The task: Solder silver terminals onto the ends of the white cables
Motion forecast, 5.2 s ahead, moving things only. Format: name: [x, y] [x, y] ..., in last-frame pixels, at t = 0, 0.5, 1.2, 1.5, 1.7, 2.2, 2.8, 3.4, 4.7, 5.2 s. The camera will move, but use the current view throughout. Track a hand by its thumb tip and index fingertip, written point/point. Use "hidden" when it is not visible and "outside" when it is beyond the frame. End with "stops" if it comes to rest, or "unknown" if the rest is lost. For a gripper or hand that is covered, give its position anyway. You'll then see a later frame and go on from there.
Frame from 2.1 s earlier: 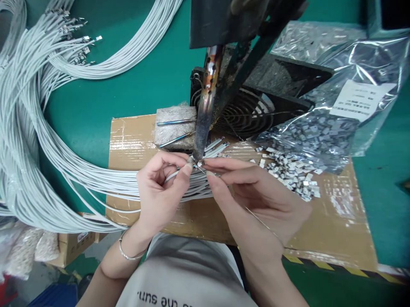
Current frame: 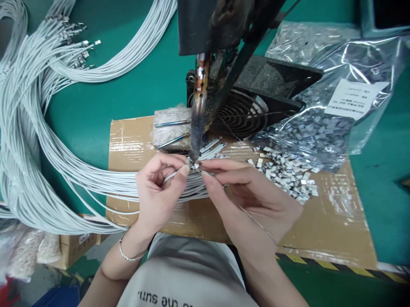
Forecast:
white cable: [170, 176] [171, 179] [175, 182] [172, 180] [172, 179] [170, 178] [170, 176] [169, 176] [169, 181] [197, 214]
small silver terminal: [196, 165] [198, 169] [199, 175] [199, 172] [199, 171] [198, 169] [197, 167] [196, 167] [198, 172] [207, 206]
thin solder wire: [244, 211] [249, 206] [244, 209] [238, 187] [248, 207] [252, 227] [251, 224] [251, 225] [252, 222] [257, 240]
left hand: [192, 165]/[185, 172] [192, 168]/[188, 174] [196, 175]/[195, 182] [192, 171]/[192, 177] [192, 170]/[192, 176] [189, 168]/[191, 174] [190, 164]/[188, 171] [189, 163]/[186, 171] [191, 168]/[185, 178] [202, 212]/[199, 215]
right hand: [205, 177]/[207, 184] [214, 170]/[215, 178] [209, 179]/[200, 178] [240, 177]/[225, 152] [233, 181]/[226, 190] [213, 191]/[224, 201] [212, 187]/[220, 200] [211, 186]/[219, 200] [217, 184]/[222, 186] [212, 195]/[219, 222]

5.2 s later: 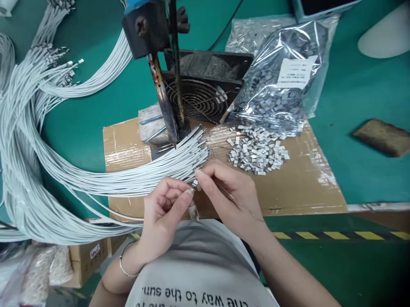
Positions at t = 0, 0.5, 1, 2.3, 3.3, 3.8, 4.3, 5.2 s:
white cable: [187, 192] [186, 204] [186, 205] [188, 207] [188, 206] [187, 207] [187, 207] hidden
small silver terminal: [195, 183] [194, 195] [194, 196] [195, 197] [195, 199] [194, 199] [194, 200] hidden
thin solder wire: [237, 200] [237, 211] [238, 215] [238, 212] [237, 212] [238, 214] [238, 214] [348, 200]
left hand: [191, 189]/[190, 193] [189, 203]/[188, 203] [189, 203]/[188, 205] [190, 206]/[187, 206] [189, 206]/[186, 207] [189, 207]/[187, 208] [188, 206]/[187, 206] [165, 190]/[171, 189]
right hand: [197, 172]/[207, 194] [196, 182]/[206, 206] [197, 183]/[205, 206] [192, 184]/[205, 208] [194, 185]/[204, 209] [195, 186]/[204, 209] [194, 186]/[204, 209] [335, 154]/[274, 163]

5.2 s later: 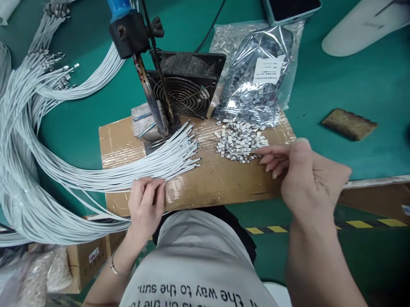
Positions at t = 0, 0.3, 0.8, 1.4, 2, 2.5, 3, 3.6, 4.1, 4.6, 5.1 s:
thin solder wire: [314, 177] [316, 190] [300, 197] [237, 195] [233, 190] [228, 198] [225, 201] [217, 210] [220, 194] [221, 195] [230, 198]
white cable: [160, 182] [174, 182] [181, 198] [166, 188] [169, 194] [169, 195] [170, 197] [164, 188] [165, 187] [165, 189] [167, 190]
small silver terminal: hidden [251, 159] [240, 165] [195, 174] [197, 174] [187, 185] [188, 190] [181, 182] [182, 179] [182, 182] [185, 185]
left hand: [159, 183]/[164, 181] [157, 187]/[163, 187] [195, 194]/[196, 200] [180, 180]/[181, 188] [185, 186]/[182, 194] [183, 187]/[181, 194] [183, 184]/[181, 194] [181, 177]/[179, 184] [179, 178]/[178, 181] [179, 180]/[178, 187] [183, 184]/[182, 192]
right hand: [300, 138]/[255, 152] [251, 160]/[252, 161] [242, 166]/[242, 166] [198, 175]/[195, 178] [205, 178]/[194, 179] [190, 187]/[184, 188] [187, 186]/[184, 192] [188, 187]/[177, 181] [186, 184]/[179, 180] [187, 184]/[179, 180] [191, 185]/[181, 186]

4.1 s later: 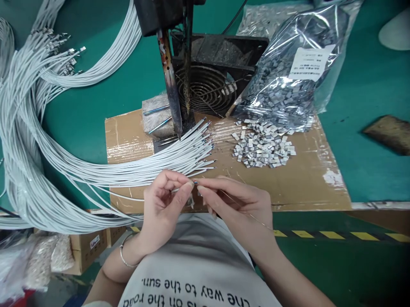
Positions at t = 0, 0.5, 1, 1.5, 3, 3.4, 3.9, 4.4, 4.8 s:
thin solder wire: [240, 206] [242, 207] [252, 212] [271, 210] [233, 209] [243, 200] [247, 196] [249, 200] [246, 203]
white cable: [175, 190] [175, 193] [178, 194] [182, 198] [174, 188] [176, 190] [173, 189] [174, 191] [176, 192]
small silver terminal: [195, 183] [195, 187] [198, 190] [205, 203] [192, 184] [195, 184] [192, 182] [198, 183] [199, 185]
left hand: [191, 182]/[189, 185] [192, 185]/[189, 192] [196, 189]/[194, 197] [202, 199]/[198, 205] [188, 180]/[186, 187] [188, 183]/[187, 191] [185, 179]/[185, 189] [190, 183]/[189, 191] [191, 186]/[191, 193]
right hand: [199, 189]/[192, 185] [199, 188]/[192, 185] [205, 191]/[195, 191] [211, 194]/[204, 206] [198, 187]/[190, 187] [196, 182]/[194, 188] [204, 173]/[204, 176] [201, 176]/[198, 180] [200, 175]/[198, 182]

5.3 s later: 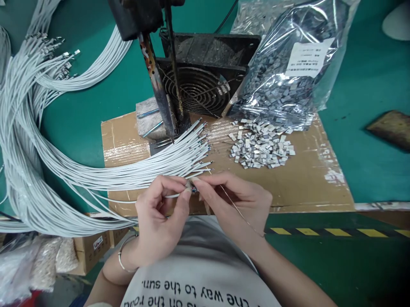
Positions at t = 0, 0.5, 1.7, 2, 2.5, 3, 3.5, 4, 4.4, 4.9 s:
thin solder wire: [238, 211] [242, 202] [227, 190] [226, 180] [223, 173] stops
white cable: [171, 196] [165, 187] [158, 165] [158, 162] [157, 157] stops
small silver terminal: [193, 188] [189, 177] [180, 153] [178, 148] [178, 143] stops
left hand: [186, 189]/[186, 196] [180, 180]/[178, 185] [171, 157]/[169, 161] [170, 152]/[169, 157] [168, 147]/[167, 152] stops
right hand: [194, 180]/[193, 189] [225, 177]/[204, 153] [193, 170]/[198, 173] [194, 160]/[198, 166] [191, 152]/[195, 158] [192, 154]/[196, 159] [193, 154]/[197, 160] [193, 153]/[196, 160] stops

